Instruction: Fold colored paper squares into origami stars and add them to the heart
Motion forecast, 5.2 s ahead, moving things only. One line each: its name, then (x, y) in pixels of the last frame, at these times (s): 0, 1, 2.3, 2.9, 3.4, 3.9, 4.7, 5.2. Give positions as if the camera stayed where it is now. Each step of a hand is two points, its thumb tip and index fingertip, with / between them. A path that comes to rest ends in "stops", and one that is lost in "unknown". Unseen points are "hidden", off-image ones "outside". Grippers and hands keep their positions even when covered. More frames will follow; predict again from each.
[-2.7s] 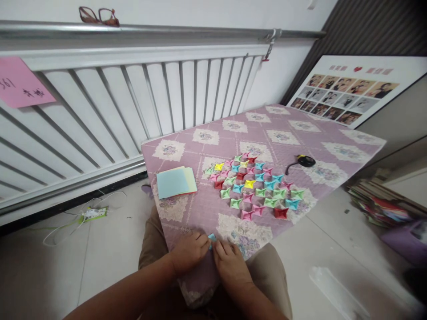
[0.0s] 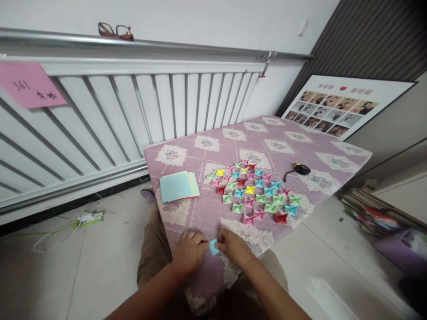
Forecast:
light blue origami paper: (214, 247) (215, 249) (211, 257) (210, 257) (209, 255) stops
left hand: (204, 249)/(211, 244) (211, 247)/(212, 242) (207, 257)/(206, 260) (207, 259)/(209, 261) (206, 258)/(206, 263) (205, 256)/(204, 261) (204, 252)/(203, 257) (204, 251)/(202, 254)
right hand: (219, 246)/(220, 243) (221, 250)/(220, 246) (215, 257)/(213, 259) (214, 261)/(210, 259) (215, 258)/(213, 260) (216, 255)/(218, 258) (214, 250)/(218, 256) (214, 250)/(218, 255)

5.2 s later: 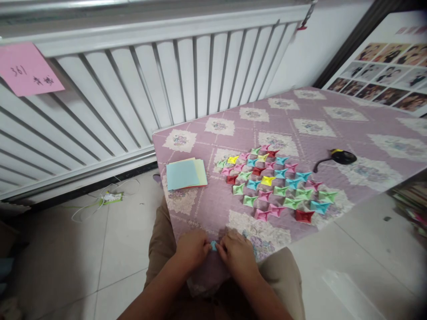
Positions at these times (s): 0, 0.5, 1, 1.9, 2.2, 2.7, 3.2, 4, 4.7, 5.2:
left hand: (208, 243)/(206, 245) (208, 243)/(205, 242) (211, 248)/(210, 249) (209, 260)/(215, 248) (206, 259)/(213, 246) (204, 262)/(211, 251) (208, 261)/(213, 249) (205, 261)/(213, 248) (209, 247)/(210, 247) (209, 250)/(211, 251)
right hand: (219, 243)/(223, 249) (219, 243)/(223, 248) (220, 244)/(223, 249) (218, 244)/(220, 248) (217, 247)/(219, 249) (217, 247)/(219, 246) (218, 245)/(220, 246) (225, 247)/(227, 247) (221, 250)/(219, 250) (217, 251)/(215, 253)

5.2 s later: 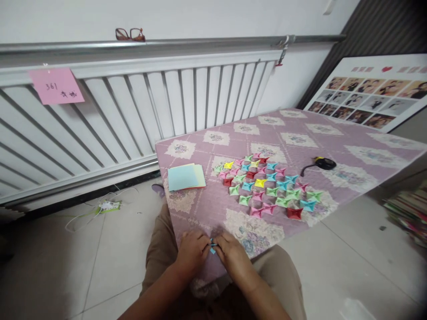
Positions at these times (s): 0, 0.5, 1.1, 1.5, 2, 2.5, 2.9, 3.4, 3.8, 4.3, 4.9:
left hand: (208, 244)/(210, 245) (208, 242)/(209, 248) (204, 237)/(207, 242) (205, 240)/(208, 243) (202, 238)/(204, 242) (200, 239)/(202, 241) (200, 247)/(207, 246) (199, 250)/(207, 250) stops
right hand: (216, 245)/(213, 247) (218, 243)/(220, 250) (223, 239)/(223, 245) (222, 242)/(222, 248) (223, 242)/(223, 248) (224, 242)/(223, 246) (224, 248)/(221, 251) (222, 253)/(214, 250) (222, 252)/(216, 253) (225, 245)/(222, 249) (227, 250)/(221, 252)

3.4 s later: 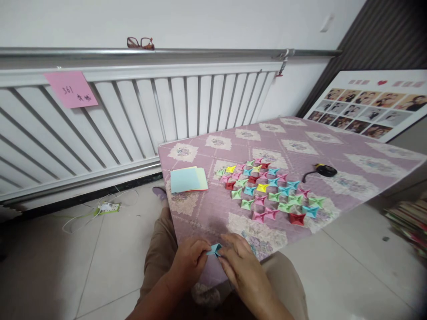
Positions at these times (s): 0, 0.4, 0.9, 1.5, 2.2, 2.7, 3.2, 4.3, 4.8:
light blue origami paper: (215, 251) (217, 253) (222, 254) (220, 253) (221, 255) (219, 254) (220, 254) (222, 264) (224, 271)
left hand: (202, 252)/(211, 253) (204, 254)/(212, 253) (207, 255)/(214, 255) (206, 254)/(214, 254) (205, 255)/(212, 255) (206, 256)/(213, 258) (207, 257)/(215, 259) (207, 259)/(217, 260) (214, 263)/(221, 268)
right hand: (226, 256)/(218, 253) (226, 255)/(220, 256) (228, 248)/(225, 252) (230, 253)/(225, 255) (233, 250)/(230, 253) (231, 263)/(223, 259) (231, 260)/(222, 255) (231, 264)/(223, 267) (234, 272)/(225, 273)

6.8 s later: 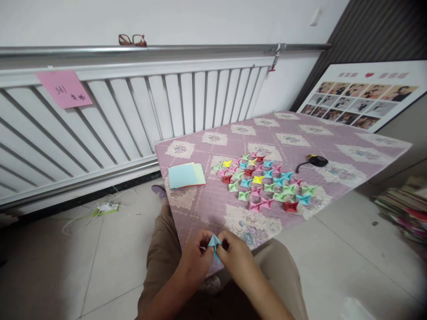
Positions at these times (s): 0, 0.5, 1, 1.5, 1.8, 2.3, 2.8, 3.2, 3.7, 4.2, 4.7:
left hand: (210, 249)/(217, 242) (216, 249)/(218, 241) (218, 248)/(213, 237) (213, 252)/(212, 237) (211, 250)/(214, 242) (202, 240)/(206, 246) (202, 238)/(205, 245) (201, 238)/(203, 245) (201, 240)/(203, 246) (201, 239)/(203, 245) (202, 242)/(206, 241)
right hand: (220, 246)/(220, 247) (221, 243)/(219, 246) (219, 245)/(217, 249) (219, 251)/(213, 249) (221, 244)/(215, 245) (212, 239)/(211, 243) (211, 239)/(212, 242) (212, 239)/(212, 244) (212, 237)/(212, 243) (213, 236)/(210, 240) (228, 243)/(224, 238)

